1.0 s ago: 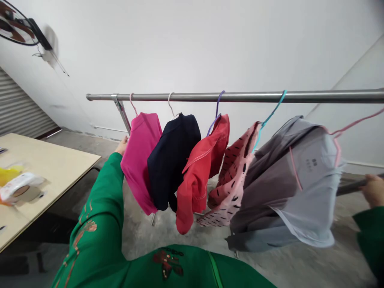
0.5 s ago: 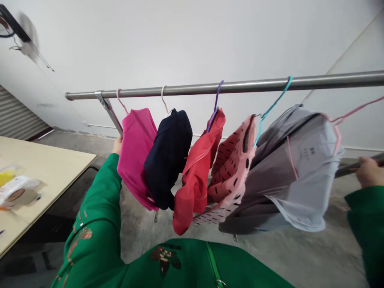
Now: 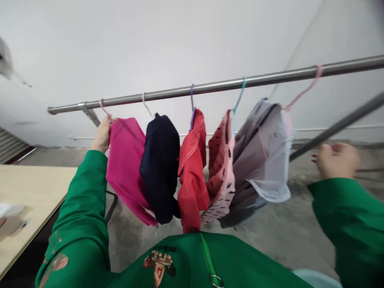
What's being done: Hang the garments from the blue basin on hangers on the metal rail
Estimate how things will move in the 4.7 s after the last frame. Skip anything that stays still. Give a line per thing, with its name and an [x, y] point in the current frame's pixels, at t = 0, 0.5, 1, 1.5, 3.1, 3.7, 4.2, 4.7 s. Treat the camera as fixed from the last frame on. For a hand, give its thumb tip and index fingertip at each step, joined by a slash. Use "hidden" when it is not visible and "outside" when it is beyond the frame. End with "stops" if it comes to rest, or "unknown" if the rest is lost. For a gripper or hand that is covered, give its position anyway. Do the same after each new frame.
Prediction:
light grey garment: [261, 160] [260, 165] [275, 155] [294, 153] hidden outside hidden hidden
navy garment: [160, 166] [172, 162] [229, 174] [218, 169] stops
magenta garment: [127, 168] [158, 177] [209, 180] [204, 183] stops
purple hanger: [193, 114] [193, 114] [220, 100] [248, 103] stops
white hanger: [149, 110] [156, 110] [212, 100] [235, 99] stops
dusty pink hanger: [109, 116] [153, 110] [210, 99] [232, 101] stops
left hand: [108, 117]/[111, 118] [157, 109]/[157, 106] [228, 108]/[219, 97] [291, 144]/[289, 126] outside/[347, 285] outside outside [311, 283]/[302, 276]

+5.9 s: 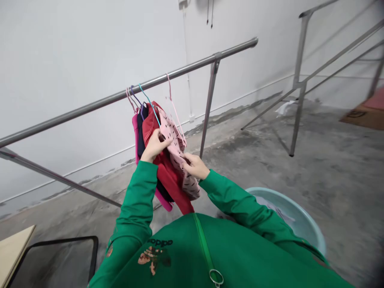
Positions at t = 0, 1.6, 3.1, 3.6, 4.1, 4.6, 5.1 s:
pink garment with black spots: [179, 154] [173, 169] hidden hidden [273, 196] stops
red garment: [165, 164] [165, 164] [165, 164] [165, 164] [165, 164] [168, 148] [162, 156]
left hand: [173, 141]/[167, 135] [172, 167]/[173, 171] [193, 185]/[193, 185] [184, 186]/[184, 187] [167, 158]/[160, 147] [160, 145]/[156, 137] [155, 151]/[151, 148]

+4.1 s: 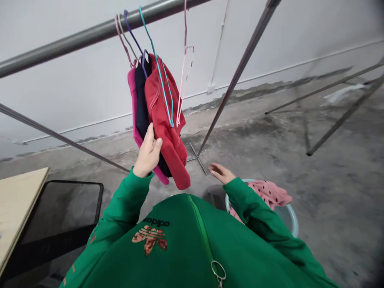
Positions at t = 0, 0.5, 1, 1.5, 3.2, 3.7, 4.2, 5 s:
red garment: [167, 124] [165, 125] [153, 135] [161, 126] [382, 206] [307, 202] [265, 200] [265, 200]
navy garment: [142, 108] [142, 108] [142, 108] [142, 108] [142, 108] [142, 108] [142, 108] [149, 143]
left hand: [160, 138]/[155, 122] [155, 119]/[154, 107] [146, 127]/[141, 122] [154, 150]/[156, 149] [211, 177]/[205, 176] [193, 173]/[187, 173] [138, 150]/[130, 138] [144, 123]/[148, 103]

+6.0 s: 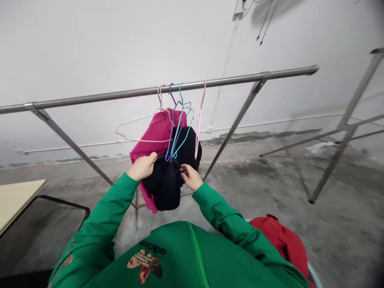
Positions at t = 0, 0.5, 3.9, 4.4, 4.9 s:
navy garment: [171, 172] [194, 198] [279, 245] [281, 235] [281, 235]
magenta garment: [153, 144] [153, 144] [153, 144] [153, 144] [164, 150]
left hand: [156, 163]/[157, 162] [171, 200]/[173, 199] [224, 219]/[222, 221] [157, 191]/[156, 194] [167, 125]/[169, 119]
right hand: [179, 174]/[177, 166] [194, 213]/[192, 216] [289, 252]/[307, 265] [221, 216]/[223, 221] [162, 172]/[163, 171]

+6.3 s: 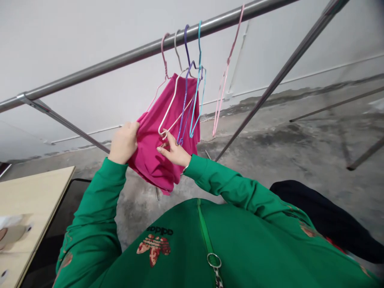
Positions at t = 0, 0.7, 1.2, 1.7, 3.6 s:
magenta garment: [163, 136] [178, 172] [191, 168] [364, 223] [322, 215]
light pink hanger: [222, 92] [222, 92] [222, 92] [222, 92] [271, 76]
turquoise hanger: [197, 96] [197, 96] [197, 96] [197, 96] [274, 72]
purple hanger: [187, 100] [187, 100] [187, 100] [187, 100] [280, 73]
white hanger: [177, 104] [177, 104] [177, 104] [177, 104] [265, 75]
dusty pink hanger: [162, 88] [162, 88] [162, 88] [162, 88] [260, 78]
left hand: [141, 134]/[141, 130] [171, 164]/[175, 156] [205, 155]/[206, 160] [270, 211]/[286, 194] [262, 28]/[258, 29]
right hand: [156, 149]/[161, 129] [180, 153]/[181, 152] [206, 191]/[202, 163] unknown

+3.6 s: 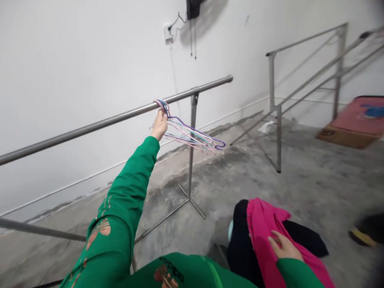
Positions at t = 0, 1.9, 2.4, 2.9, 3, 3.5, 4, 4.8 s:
magenta garment: [276, 236] hidden hidden [77, 217] [107, 195] [108, 232] outside outside
dusty pink hanger: [180, 138] hidden hidden hidden hidden hidden hidden [169, 133]

